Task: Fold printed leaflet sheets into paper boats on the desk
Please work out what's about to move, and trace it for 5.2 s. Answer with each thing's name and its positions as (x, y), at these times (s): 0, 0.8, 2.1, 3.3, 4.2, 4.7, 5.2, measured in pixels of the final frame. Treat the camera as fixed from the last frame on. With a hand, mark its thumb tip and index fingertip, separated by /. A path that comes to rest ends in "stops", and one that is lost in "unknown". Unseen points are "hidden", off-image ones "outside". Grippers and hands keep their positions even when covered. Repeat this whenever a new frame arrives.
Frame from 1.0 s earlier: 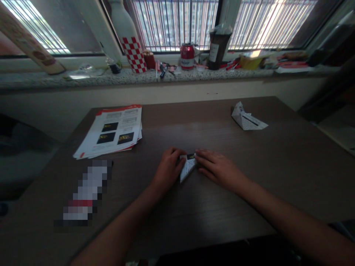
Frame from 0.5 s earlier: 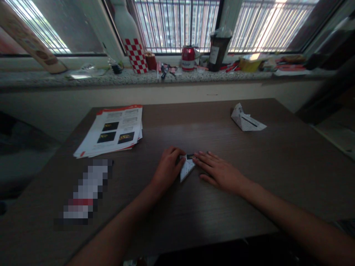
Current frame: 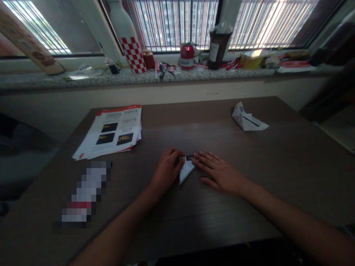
folded printed leaflet sheet: (187, 167) (187, 163) (186, 165) (191, 163) (191, 164) (191, 164) (193, 160)
left hand: (183, 159)/(185, 159) (189, 189)/(194, 173) (182, 196)/(189, 180) (188, 180)/(196, 169) (189, 173)/(192, 160) (187, 174)/(194, 156) (185, 162)/(188, 156)
right hand: (201, 181)/(192, 162) (201, 181)/(192, 162) (202, 180)/(192, 163) (202, 173)/(200, 151) (204, 164)/(199, 155) (201, 163)/(201, 161) (201, 162)/(199, 155)

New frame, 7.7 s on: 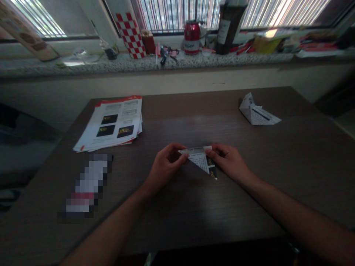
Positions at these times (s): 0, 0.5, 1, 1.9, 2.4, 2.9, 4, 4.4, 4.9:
folded printed leaflet sheet: (201, 158) (200, 159) (200, 160) (202, 157) (203, 157) (208, 157) (207, 162) (197, 149) (196, 151)
left hand: (190, 155)/(186, 151) (192, 158)/(189, 151) (195, 161)/(191, 151) (184, 150)/(180, 161) (181, 152)/(177, 163) (181, 155)/(181, 155) (185, 163)/(190, 162) (180, 154)/(181, 154) (181, 156)/(184, 156)
right hand: (205, 150)/(204, 155) (204, 151)/(204, 156) (204, 151)/(204, 157) (206, 149)/(208, 156) (207, 150)/(208, 156) (209, 149)/(210, 155) (206, 155)/(203, 158) (220, 140)/(211, 142) (212, 150)/(208, 148)

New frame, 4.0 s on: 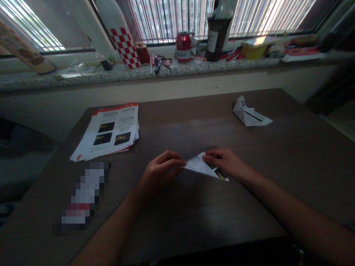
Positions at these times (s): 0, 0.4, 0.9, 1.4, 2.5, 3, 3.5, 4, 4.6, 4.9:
folded printed leaflet sheet: (203, 166) (193, 153) (192, 155) (196, 159) (195, 160) (197, 158) (191, 160) (194, 161) (194, 163) (194, 164)
left hand: (182, 167)/(186, 166) (176, 159)/(177, 158) (177, 161)/(180, 161) (192, 164)/(194, 163) (188, 165)/(189, 165) (194, 167)/(198, 155) (194, 158)/(192, 149) (194, 161)/(193, 150) (186, 163)/(192, 150) (182, 166)/(194, 154)
right hand: (202, 158)/(199, 161) (214, 143)/(207, 145) (207, 153)/(204, 151) (201, 162)/(198, 161) (202, 162)/(196, 157) (205, 160)/(202, 154) (196, 166)/(193, 150) (195, 170)/(192, 154) (200, 162)/(195, 152) (203, 163)/(195, 154)

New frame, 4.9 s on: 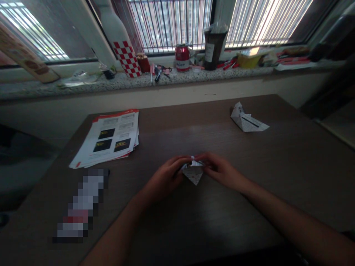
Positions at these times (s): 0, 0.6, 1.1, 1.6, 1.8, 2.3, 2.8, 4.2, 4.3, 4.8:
left hand: (182, 172)/(194, 160) (181, 178)/(198, 169) (184, 183)/(199, 172) (190, 189)/(204, 180) (190, 190)/(205, 179) (191, 189)/(204, 181) (191, 189)/(202, 179) (189, 175)/(193, 159) (189, 172)/(190, 160) (186, 164)/(188, 164)
right hand: (202, 169)/(195, 160) (205, 176)/(194, 168) (200, 174)/(194, 169) (202, 172)/(194, 159) (203, 172)/(193, 157) (201, 171)/(191, 157) (202, 171)/(191, 158) (200, 172)/(194, 155) stops

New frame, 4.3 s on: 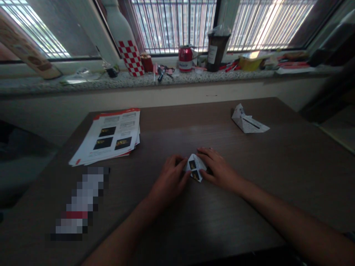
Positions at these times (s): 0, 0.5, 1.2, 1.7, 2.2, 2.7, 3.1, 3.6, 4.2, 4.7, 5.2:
folded printed leaflet sheet: (195, 168) (195, 167) (196, 178) (198, 183) (195, 179) (196, 175) (196, 173) (196, 170) (195, 166) stops
left hand: (190, 172)/(191, 160) (188, 163)/(189, 163) (193, 166)/(192, 171) (194, 168)/(193, 172) (191, 164)/(191, 169) (193, 166)/(191, 169) (191, 164)/(191, 167) (189, 162)/(188, 164) (181, 157)/(182, 159) (177, 157)/(177, 155) (178, 159)/(178, 159)
right hand: (200, 171)/(194, 155) (199, 171)/(196, 156) (196, 170)/(196, 173) (197, 169)/(199, 175) (197, 171)/(196, 174) (199, 166)/(197, 170) (200, 164)/(198, 168) (203, 160)/(198, 163) (207, 158)/(201, 153) (206, 162)/(207, 159) (210, 157)/(211, 157)

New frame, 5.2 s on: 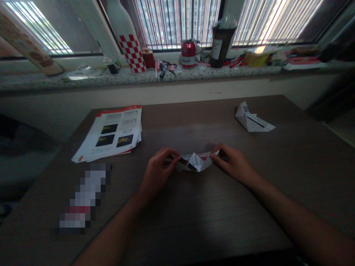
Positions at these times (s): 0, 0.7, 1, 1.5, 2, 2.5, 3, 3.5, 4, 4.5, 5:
left hand: (179, 157)/(180, 158) (175, 156)/(175, 156) (174, 156)/(175, 157) (175, 157)/(175, 157) (179, 160)/(187, 155) (187, 170)/(195, 160) (186, 171)/(197, 162) (192, 177)/(196, 160) (194, 180)/(198, 161) (194, 181)/(194, 158) (192, 185)/(194, 162)
right hand: (212, 156)/(213, 156) (213, 152)/(216, 153) (214, 151)/(214, 152) (209, 160)/(195, 154) (204, 167)/(195, 155) (204, 166)/(196, 157) (202, 170)/(197, 158) (201, 174)/(195, 154) stops

